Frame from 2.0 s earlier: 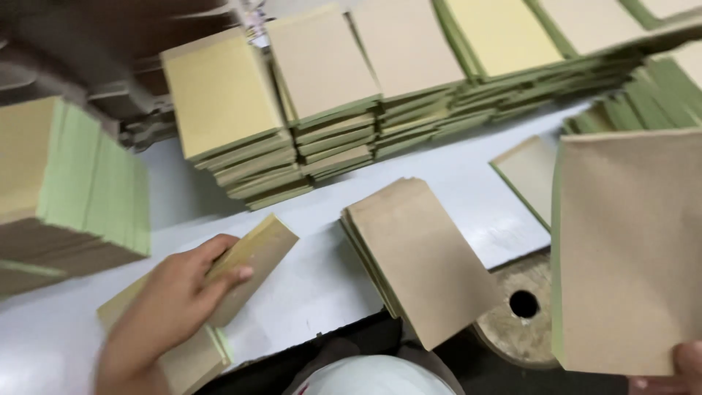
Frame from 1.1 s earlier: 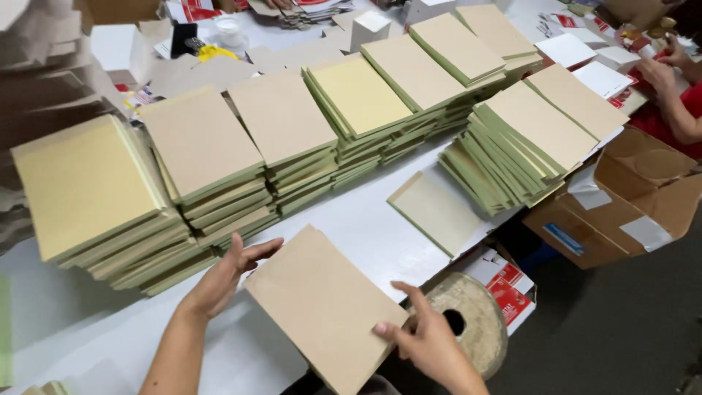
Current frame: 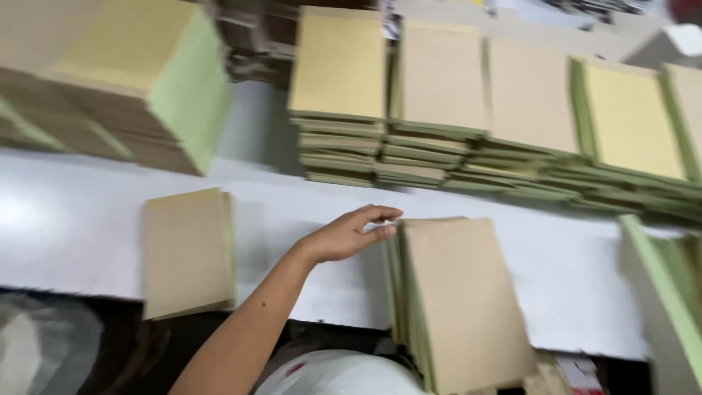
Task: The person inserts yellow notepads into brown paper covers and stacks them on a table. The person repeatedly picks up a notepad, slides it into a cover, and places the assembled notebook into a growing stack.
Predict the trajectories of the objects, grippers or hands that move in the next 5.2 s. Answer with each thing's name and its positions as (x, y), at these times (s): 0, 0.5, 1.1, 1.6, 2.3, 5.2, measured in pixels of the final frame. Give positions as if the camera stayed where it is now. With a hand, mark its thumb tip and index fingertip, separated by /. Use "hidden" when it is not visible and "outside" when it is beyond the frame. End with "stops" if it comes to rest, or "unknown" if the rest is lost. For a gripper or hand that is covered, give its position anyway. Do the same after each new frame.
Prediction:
pale notepad with brown binding: (667, 313) (456, 273) (456, 273) (456, 273) hidden hidden
small stack of brown notepads: (189, 253) (179, 270) (212, 312) (205, 306) (155, 278) (183, 264)
thick stack of brown notepads: (461, 305) (461, 305) (461, 305) (461, 305) (461, 305) (408, 327)
left hand: (389, 227)/(395, 212) (194, 239)/(196, 201) (180, 308)/(151, 307) (183, 329)/(160, 291) (145, 278)/(123, 277) (319, 337)/(347, 210)

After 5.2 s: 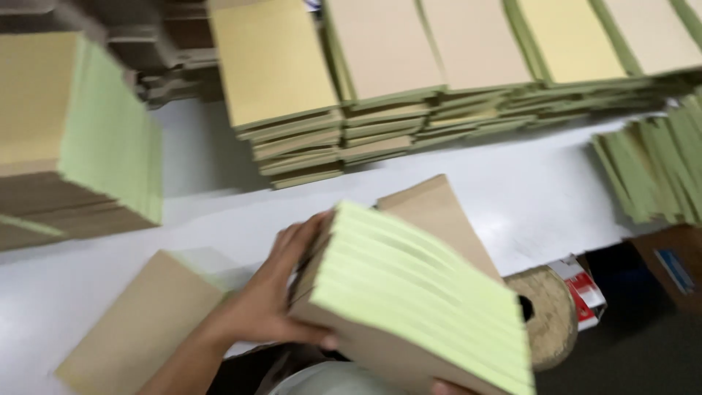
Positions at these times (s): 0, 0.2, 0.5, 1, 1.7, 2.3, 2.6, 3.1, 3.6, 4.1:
thick stack of brown notepads: (415, 305) (546, 280) (557, 255) (540, 239) (540, 239) (540, 239) (540, 239) hidden hidden hidden
medium stack of brown notepads: (439, 219) (439, 219) (439, 219) (493, 242) (436, 267) (400, 274) (319, 311) outside outside outside
left hand: (332, 347)/(318, 210) (496, 272)/(483, 151) (541, 214)/(511, 167) (420, 234)/(398, 205) (377, 325)/(336, 243) (368, 324)/(323, 249) (338, 371)/(281, 300) (67, 383)/(105, 360) (85, 390)/(116, 368) outside/(97, 376)

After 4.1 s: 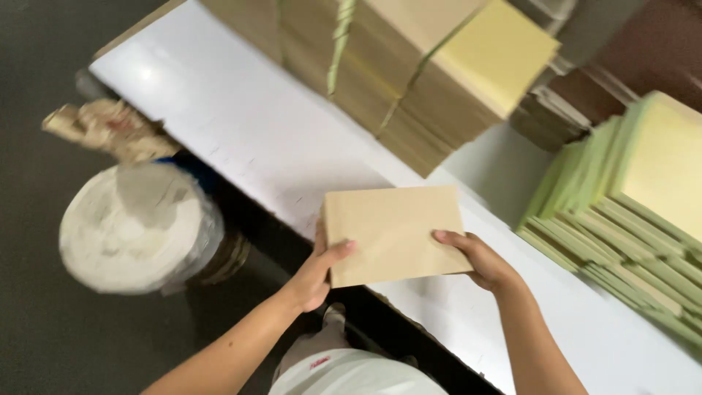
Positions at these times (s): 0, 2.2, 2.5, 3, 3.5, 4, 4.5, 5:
thick stack of brown notepads: hidden (498, 311) (388, 192) (380, 209) (397, 246) (499, 216) (484, 184) (510, 145)
left hand: (353, 245)/(325, 219) (423, 301)/(366, 249) (322, 195)/(294, 176) (312, 218)/(312, 202) (330, 260)/(341, 249) (396, 242)/(393, 236) (403, 232)/(397, 224) (438, 189)/(415, 192)

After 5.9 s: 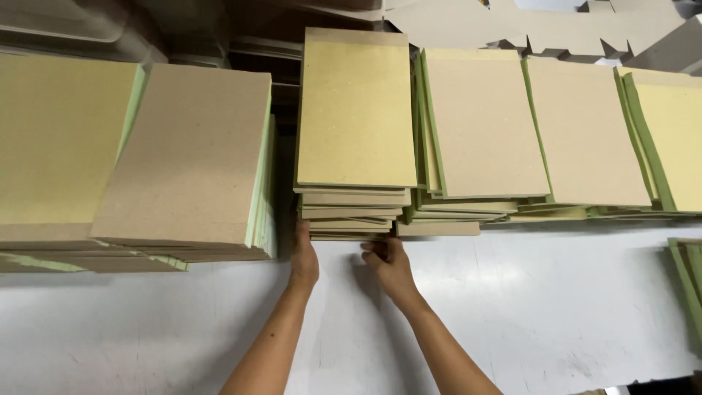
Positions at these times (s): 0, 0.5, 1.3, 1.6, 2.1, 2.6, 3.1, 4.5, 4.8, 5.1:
tall uneven stack of notepads: (354, 132) (337, 213) (377, 376) (375, 385) outside outside (381, 322) (348, 354) stops
yellow-covered notepad with brown binding: (356, 109) (340, 189) (391, 371) (388, 379) (384, 393) outside (406, 318) outside outside (364, 385)
left hand: (300, 222)/(309, 212) (289, 286)/(293, 258) (250, 314)/(277, 291) (215, 339)/(240, 322) (266, 301)/(313, 269) (244, 308)/(306, 264) (254, 253)/(289, 246) outside outside outside
right hand: (369, 254)/(377, 236) (375, 324)/(383, 281) (439, 365)/(439, 345) unknown

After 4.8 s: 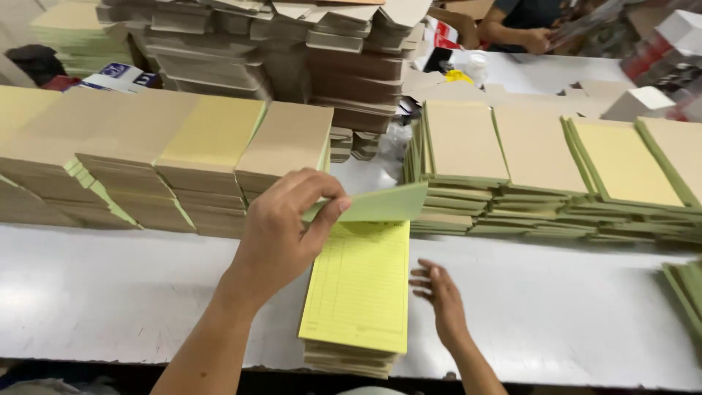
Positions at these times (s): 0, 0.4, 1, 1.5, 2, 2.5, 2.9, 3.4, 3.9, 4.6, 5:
yellow-covered notepad with brown binding: (358, 274) (383, 246) (462, 271) (502, 288) stops
brown-covered notepad with yellow first page: hidden hidden (361, 276) (383, 263) (363, 275) (355, 273) (371, 273) (584, 293) (575, 290) (453, 312) (458, 299)
brown-covered notepad with pale lined pages: hidden hidden hidden hidden hidden hidden hidden (372, 262) (386, 255) (373, 264) (369, 266)
left hand: (347, 203)/(337, 200) (350, 294)/(346, 280) (371, 360)/(356, 331) (370, 202)/(357, 198) (368, 336)/(359, 324) (371, 343)/(356, 331) (379, 354)/(365, 330) (369, 318)/(358, 302) (390, 281)/(378, 275) (365, 285)/(360, 280) (351, 283)/(349, 280)
right hand: (433, 272)/(418, 266) (402, 208)/(398, 196) (472, 251)/(492, 213) (461, 282)/(472, 253) (397, 228)/(406, 200) (377, 235)/(401, 192) (409, 241)/(414, 216) (600, 280)/(604, 276) (594, 287)/(603, 276) (481, 351)/(498, 324) (505, 239)/(501, 231)

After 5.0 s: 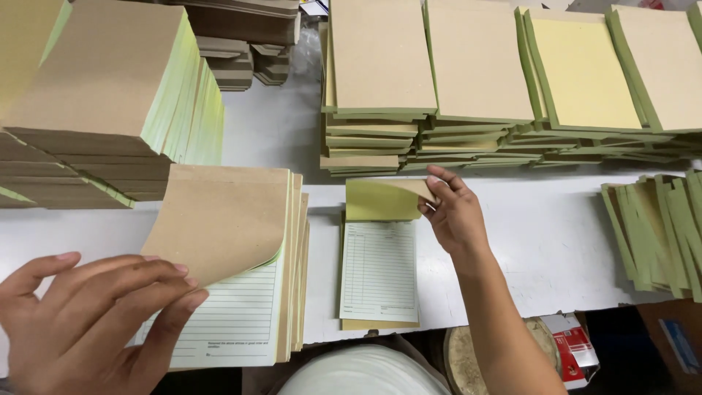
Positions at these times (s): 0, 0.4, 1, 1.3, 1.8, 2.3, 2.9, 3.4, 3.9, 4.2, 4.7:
yellow-covered notepad with brown binding: (378, 325) (378, 325) (378, 325) (378, 325) (378, 325) (376, 271) (379, 263) (366, 266) (373, 275) (368, 281) (368, 281)
brown-covered notepad with yellow first page: (380, 255) (371, 269) (370, 274) (464, 250) (479, 271) stops
brown-covered notepad with pale lined pages: (216, 263) (197, 279) (197, 275) (194, 275) (214, 263) (206, 268) (226, 279) (211, 278) (212, 274) (194, 281) (218, 276)
left hand: (187, 293)/(176, 294) (148, 277)/(131, 285) (145, 227)/(121, 232) (150, 233)/(123, 237) (147, 262)/(131, 263) (163, 226)/(144, 234) (185, 319)/(169, 322) (172, 333)/(158, 337) (165, 301)/(149, 302) (149, 269)/(138, 283) (231, 339)/(221, 329)
right hand: (433, 183)/(431, 172) (415, 227)/(422, 218) (395, 241)/(409, 214) (491, 227)/(505, 205) (400, 303)/(417, 273) (396, 313)/(413, 279) (430, 214)/(427, 200) (431, 206)/(426, 192) (438, 232)/(428, 219) (407, 279)/(412, 261) (272, 188)/(280, 159)

